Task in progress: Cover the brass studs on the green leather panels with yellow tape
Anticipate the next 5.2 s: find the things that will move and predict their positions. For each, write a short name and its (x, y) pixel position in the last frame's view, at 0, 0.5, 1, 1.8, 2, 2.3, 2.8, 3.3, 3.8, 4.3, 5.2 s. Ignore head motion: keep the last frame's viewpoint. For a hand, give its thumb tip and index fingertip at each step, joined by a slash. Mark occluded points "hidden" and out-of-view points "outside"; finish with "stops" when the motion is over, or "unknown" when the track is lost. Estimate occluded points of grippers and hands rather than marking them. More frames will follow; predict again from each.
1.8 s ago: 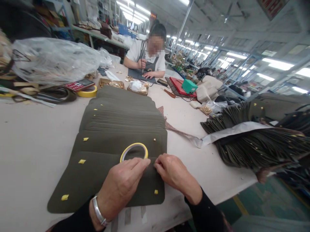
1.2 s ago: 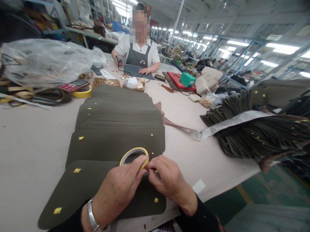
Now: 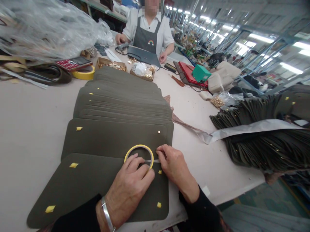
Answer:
yellow tape roll: (139, 159) (138, 159) (135, 157) (149, 158) (148, 157) (146, 156) (143, 156) (144, 155) (145, 154) (147, 159) (148, 153)
green leather panel: (118, 140) (118, 140) (119, 144) (118, 157) stops
left hand: (149, 175)/(150, 178) (147, 174)/(151, 176) (143, 169)/(147, 171) (159, 169)/(165, 164) (159, 169)/(164, 151) (158, 171)/(164, 157) (159, 173)/(159, 176) (153, 172)/(155, 172) (152, 171)/(154, 172) (159, 174)/(155, 175) (158, 168)/(163, 153)
right hand: (160, 152)/(156, 151) (161, 156)/(157, 159) (161, 153)/(157, 153) (172, 162)/(167, 158) (166, 169)/(160, 164) (165, 169)/(159, 170) (162, 165)/(161, 168) (165, 155)/(162, 157) (167, 153)/(165, 148) (161, 154)/(159, 158) (164, 166)/(158, 169)

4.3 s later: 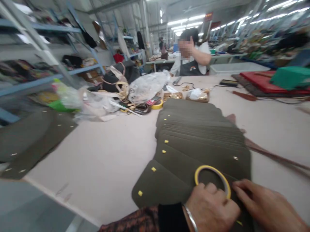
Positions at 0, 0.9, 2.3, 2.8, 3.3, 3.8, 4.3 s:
yellow tape roll: (212, 184) (218, 176) (205, 167) (206, 168) (203, 166) (203, 165) (213, 165)
green leather panel: (196, 153) (196, 153) (196, 153) (196, 153) (196, 153) (185, 153) (186, 155)
left hand: (234, 211)/(227, 210) (235, 198)/(240, 182) (221, 189)/(223, 190) (220, 190)/(223, 192) (218, 182)/(220, 185) (218, 181)/(221, 186) (228, 183)/(235, 179)
right hand: (232, 186)/(229, 190) (244, 201)/(235, 200) (240, 180)/(239, 185) (237, 180)/(235, 169) (236, 182)/(231, 182) (234, 182)/(230, 185) (244, 188)/(233, 180)

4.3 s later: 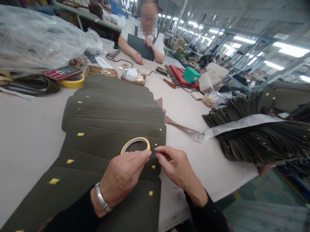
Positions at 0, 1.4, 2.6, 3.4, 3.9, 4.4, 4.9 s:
yellow tape roll: (136, 149) (135, 151) (128, 155) (134, 152) (133, 154) stops
green leather panel: (111, 146) (111, 146) (109, 150) (107, 154) stops
left hand: (146, 160)/(151, 154) (146, 164)/(147, 166) (140, 162)/(142, 166) (145, 162)/(150, 146) (145, 163)/(147, 165) (143, 169)/(146, 171) (143, 172)/(145, 174)
right hand: (159, 157)/(153, 154) (158, 145)/(156, 146) (156, 144)/(154, 146) (153, 161)/(145, 162) (155, 162)/(150, 165) (162, 153)/(160, 155) (160, 155)/(157, 158)

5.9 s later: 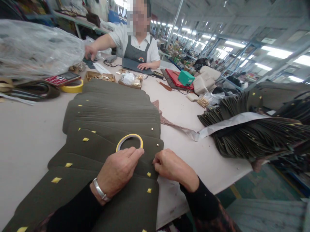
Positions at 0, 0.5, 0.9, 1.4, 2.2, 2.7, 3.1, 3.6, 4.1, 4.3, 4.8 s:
yellow tape roll: (130, 146) (134, 151) (136, 153) (138, 150) (138, 150) (130, 149) (133, 148) (131, 147) (126, 147) stops
green leather panel: (117, 140) (117, 142) (117, 142) (117, 142) (117, 142) (108, 148) stops
left hand: (140, 156)/(143, 154) (146, 162)/(149, 145) (147, 161)/(148, 162) (148, 164)/(150, 165) (145, 164)/(148, 166) (139, 156)/(142, 159) (145, 157)/(150, 141) (141, 155)/(144, 157) (136, 157)/(139, 160) stops
right hand: (159, 165)/(157, 170) (151, 159)/(146, 160) (156, 161)/(151, 163) (161, 149)/(160, 152) (162, 150)/(158, 151) (158, 155)/(154, 158) (153, 153)/(148, 149) (151, 155)/(146, 158) (153, 146)/(152, 148) (153, 150)/(151, 152) (154, 148)/(152, 146)

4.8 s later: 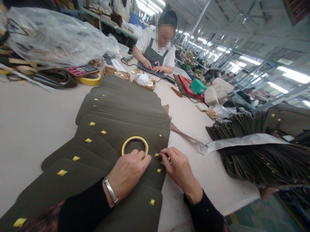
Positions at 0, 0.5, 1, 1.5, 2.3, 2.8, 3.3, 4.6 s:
yellow tape roll: (135, 149) (134, 149) (138, 147) (143, 148) (142, 145) (141, 145) (140, 145) (138, 143)
green leather panel: (125, 133) (125, 134) (124, 135) (124, 135) (124, 135) (124, 135) (124, 136) (118, 139)
left hand: (143, 162)/(145, 165) (142, 162)/(145, 165) (151, 158)/(160, 145) (152, 160)/(158, 151) (150, 160)/(150, 161) (149, 160)/(150, 162) (149, 160)/(150, 162) (149, 153)/(150, 155)
right hand: (162, 154)/(160, 152) (159, 153)/(157, 157) (166, 152)/(161, 149) (160, 160)/(154, 161) (162, 140)/(159, 141) (165, 139)/(163, 136) (160, 139)/(158, 141) (158, 154)/(152, 155)

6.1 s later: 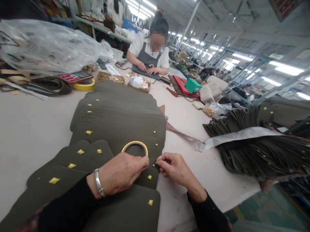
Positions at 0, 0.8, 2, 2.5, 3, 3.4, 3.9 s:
yellow tape roll: (135, 153) (132, 156) (129, 152) (135, 154) (137, 150) (139, 145) (136, 146)
green leather panel: (106, 156) (97, 158) (95, 158) stops
left hand: (140, 167)/(142, 171) (141, 170)/(141, 174) (136, 166)/(137, 171) (144, 165)/(155, 147) (146, 161)/(148, 165) (151, 157)/(148, 163) (144, 159)/(146, 162)
right hand: (158, 162)/(156, 165) (156, 166)/(154, 170) (156, 163)/(153, 169) (157, 164)/(150, 159) (158, 164)/(152, 166) (159, 147)/(159, 150) (157, 145)/(155, 148)

